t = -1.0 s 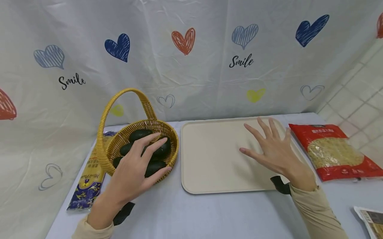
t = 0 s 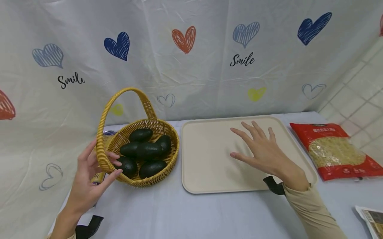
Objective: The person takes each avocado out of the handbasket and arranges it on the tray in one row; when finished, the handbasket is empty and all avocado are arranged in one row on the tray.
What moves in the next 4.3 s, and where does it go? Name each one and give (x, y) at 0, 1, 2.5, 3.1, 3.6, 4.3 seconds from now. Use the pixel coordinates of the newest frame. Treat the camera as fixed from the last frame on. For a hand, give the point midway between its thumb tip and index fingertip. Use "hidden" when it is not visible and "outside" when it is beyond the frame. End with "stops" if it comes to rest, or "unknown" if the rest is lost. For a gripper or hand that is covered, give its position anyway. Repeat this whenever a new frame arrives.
dark green avocado: (150, 151) (150, 151) (150, 151) (148, 151) (159, 145) (202, 142)
left hand: (115, 156) (118, 160) (124, 159) stops
right hand: (237, 142) (183, 149) (150, 154) (149, 155) (158, 148) (204, 142)

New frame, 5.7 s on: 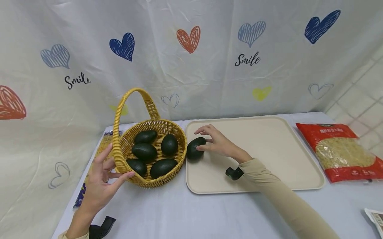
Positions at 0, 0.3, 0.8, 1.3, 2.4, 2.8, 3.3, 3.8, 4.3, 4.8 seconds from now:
dark green avocado: (163, 168) (163, 168) (163, 168) (163, 168) (163, 168) (163, 168) (161, 168) (156, 168) (157, 163) (192, 149)
right hand: (201, 141) (200, 143) (199, 150) (199, 149) (181, 145) (164, 162) (164, 170) (157, 174) (159, 169) (191, 154)

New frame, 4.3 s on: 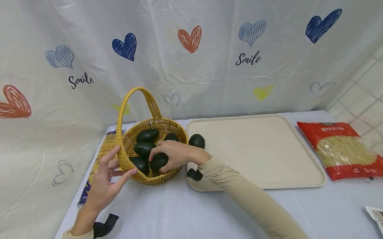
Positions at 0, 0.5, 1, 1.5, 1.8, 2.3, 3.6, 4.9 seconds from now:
dark green avocado: (159, 161) (193, 148) (222, 143) (221, 145) (223, 146) (225, 149) (215, 145) (214, 144)
right hand: (160, 167) (192, 152) (221, 144) (222, 147) (224, 147) (224, 148) (219, 144) (190, 137)

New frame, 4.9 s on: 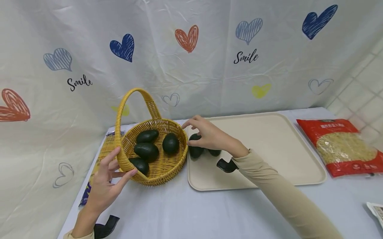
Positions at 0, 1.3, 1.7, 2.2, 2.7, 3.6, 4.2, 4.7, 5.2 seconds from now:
dark green avocado: (171, 143) (166, 145) (168, 156) (164, 159) (162, 164) (167, 152) (218, 130) (241, 137) (238, 144)
right hand: (190, 136) (167, 149) (168, 160) (166, 162) (165, 165) (168, 154) (222, 131) (244, 135) (241, 140)

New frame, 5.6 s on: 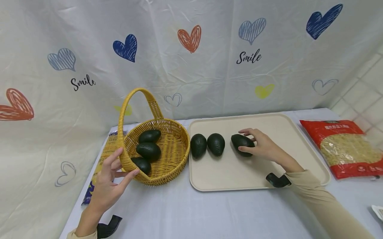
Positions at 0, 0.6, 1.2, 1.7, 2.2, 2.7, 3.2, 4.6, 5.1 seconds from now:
right hand: (244, 141) (240, 144) (241, 144) (240, 145) (242, 144) (238, 127) (186, 129) (149, 152) (150, 154)

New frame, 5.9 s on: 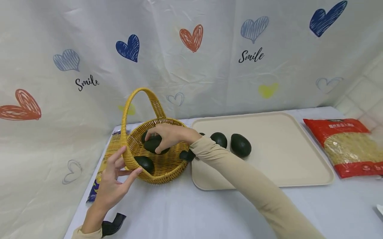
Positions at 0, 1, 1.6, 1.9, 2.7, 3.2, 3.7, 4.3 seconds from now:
dark green avocado: (156, 144) (240, 131) (268, 138) (267, 142) (265, 145) (263, 146) (261, 145) (259, 146)
right hand: (156, 147) (241, 131) (269, 135) (267, 138) (269, 142) (267, 143) stops

